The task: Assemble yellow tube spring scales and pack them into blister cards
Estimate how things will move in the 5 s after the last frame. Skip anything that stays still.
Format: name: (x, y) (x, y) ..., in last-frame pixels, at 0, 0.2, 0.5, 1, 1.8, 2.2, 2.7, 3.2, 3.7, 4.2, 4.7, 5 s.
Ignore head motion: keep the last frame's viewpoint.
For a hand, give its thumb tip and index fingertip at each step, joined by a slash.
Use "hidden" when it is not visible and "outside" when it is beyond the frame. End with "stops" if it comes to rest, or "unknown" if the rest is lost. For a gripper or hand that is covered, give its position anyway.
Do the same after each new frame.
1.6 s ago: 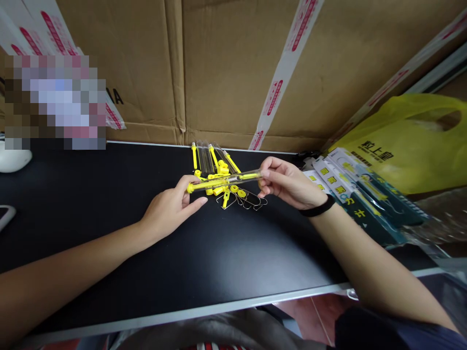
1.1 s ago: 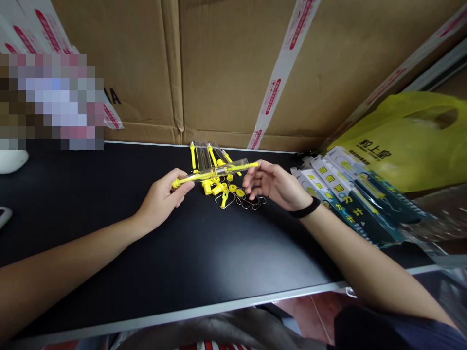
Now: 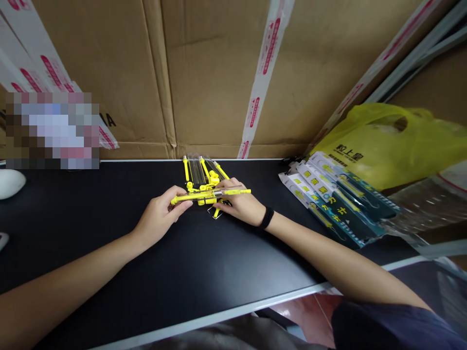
clear spring scale tube with yellow rod: (210, 195) (206, 189) (202, 185) (206, 185) (209, 189) (210, 189) (210, 190) (210, 195) stops
yellow cylindrical tube cap: hidden (225, 189) (249, 167) (247, 172) (242, 180) (242, 179) (242, 182) (241, 190) (239, 187) (238, 184) (237, 190) (239, 186)
left hand: (191, 202)/(187, 202) (187, 197)/(183, 200) (184, 195)/(181, 197) (186, 195)/(181, 198) (187, 199)/(183, 202) (188, 199)/(184, 204) (190, 199)/(185, 202) (191, 202)/(186, 203) (191, 201)/(187, 204) (190, 200)/(186, 203) (191, 201)/(187, 203) (194, 204)/(189, 206)
right hand: (214, 205)/(212, 198) (223, 191)/(221, 186) (250, 171)/(250, 163) (248, 176)/(246, 167) (242, 187)/(240, 174) (243, 187)/(244, 175) (244, 180)/(246, 182) (242, 183)/(246, 194) (243, 183)/(243, 189) (245, 183)/(247, 188) (243, 186)/(245, 192) (246, 183)/(248, 189)

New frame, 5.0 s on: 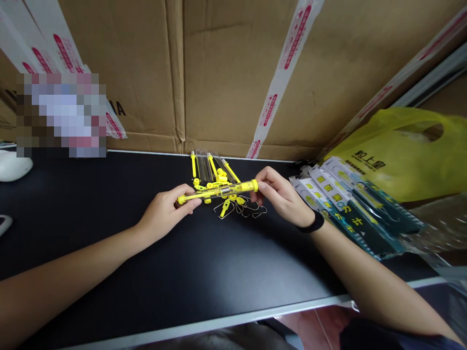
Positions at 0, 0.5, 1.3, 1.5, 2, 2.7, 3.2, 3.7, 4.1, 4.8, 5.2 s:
clear spring scale tube with yellow rod: (218, 193) (218, 202) (216, 200) (215, 200) (216, 200) (219, 200) (218, 205) (219, 203) stops
yellow cylindrical tube cap: (250, 186) (247, 192) (242, 191) (242, 191) (244, 190) (250, 190) (246, 198) (248, 195) (248, 192) stops
left hand: (200, 201)/(195, 203) (202, 214)/(197, 211) (201, 211)/(198, 209) (201, 212)/(198, 208) (202, 210)/(198, 208) (202, 211)/(199, 208) (202, 215)/(199, 211) (203, 214)/(200, 211) (202, 212)/(200, 209) stops
right hand: (258, 183)/(259, 189) (253, 186)/(256, 194) (249, 193)/(248, 187) (248, 191)/(249, 188) (249, 190)/(254, 185) (254, 189)/(258, 187) (247, 199)/(257, 195) (253, 191)/(257, 192) (251, 197)/(252, 184) (248, 193)/(251, 192) (252, 186)/(247, 185)

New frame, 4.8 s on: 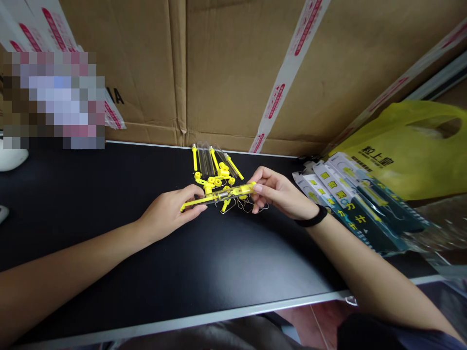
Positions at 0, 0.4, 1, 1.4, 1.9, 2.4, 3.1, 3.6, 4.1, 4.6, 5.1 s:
clear spring scale tube with yellow rod: (219, 196) (219, 195) (211, 187) (211, 188) (212, 190) (213, 191) stops
yellow cylindrical tube cap: (248, 189) (249, 186) (239, 180) (240, 183) (240, 185) (241, 186) stops
small yellow adjustment nut: hidden hidden hidden hidden (251, 176) (252, 182) (252, 184) stops
left hand: (204, 207)/(201, 201) (203, 205)/(202, 200) (198, 192)/(193, 195) (200, 192)/(193, 196) (200, 192)/(192, 197) (201, 194)/(193, 199) stops
right hand: (251, 187)/(254, 187) (255, 180)/(250, 180) (246, 186)/(242, 183) (241, 184)/(236, 185) (252, 176)/(250, 175) (252, 184)/(252, 182) (253, 188)/(251, 180) (251, 182)/(253, 187) (250, 183)/(253, 190) (250, 185)/(255, 199) (251, 182)/(253, 193)

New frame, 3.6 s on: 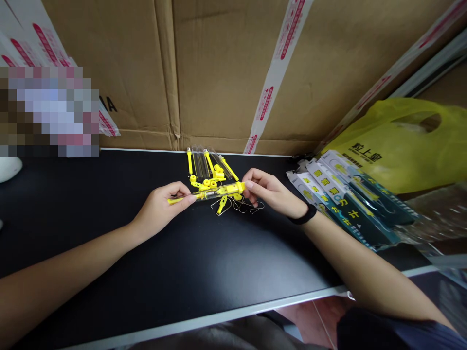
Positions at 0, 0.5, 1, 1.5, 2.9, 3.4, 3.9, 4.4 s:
right hand: (244, 183)/(247, 189) (243, 185)/(247, 191) (243, 187)/(249, 200) (244, 183)/(248, 194) stops

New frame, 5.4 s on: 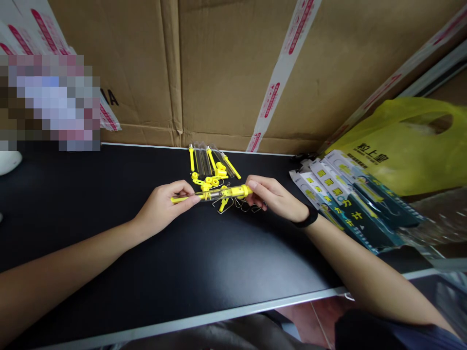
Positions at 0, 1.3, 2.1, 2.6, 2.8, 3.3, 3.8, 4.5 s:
clear spring scale tube with yellow rod: (212, 195) (212, 195) (213, 195) (212, 195) (212, 195) (226, 193) (228, 208) (229, 211)
yellow cylindrical tube cap: (241, 192) (241, 191) (240, 191) (241, 191) (241, 191) (248, 177) (246, 185) (246, 184)
small yellow adjustment nut: (250, 190) (249, 190) (250, 190) (249, 190) (249, 189) (258, 171) (253, 176) (253, 176)
left hand: (198, 197)/(192, 202) (199, 198)/(192, 202) (199, 198)/(192, 202) (199, 198)/(193, 202) (199, 197)/(192, 202) (205, 220)/(210, 197) (207, 250)/(224, 234) (210, 254)/(221, 240)
right hand: (248, 182)/(252, 198) (247, 184)/(249, 194) (250, 181)/(249, 191) (246, 186)/(249, 194) (247, 185)/(246, 192) (252, 173)/(247, 174) (249, 178)/(243, 181) (254, 173)/(241, 180)

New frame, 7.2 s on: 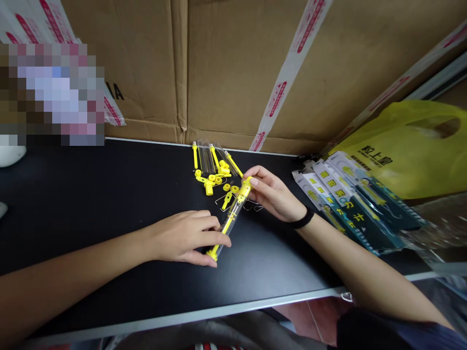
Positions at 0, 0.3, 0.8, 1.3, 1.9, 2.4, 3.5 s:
right hand: (248, 180)/(246, 179) (248, 181)/(246, 180) (248, 180)/(249, 183) (249, 180)/(252, 185) (252, 178)/(256, 184) (252, 174)/(245, 170) (250, 178)/(249, 183)

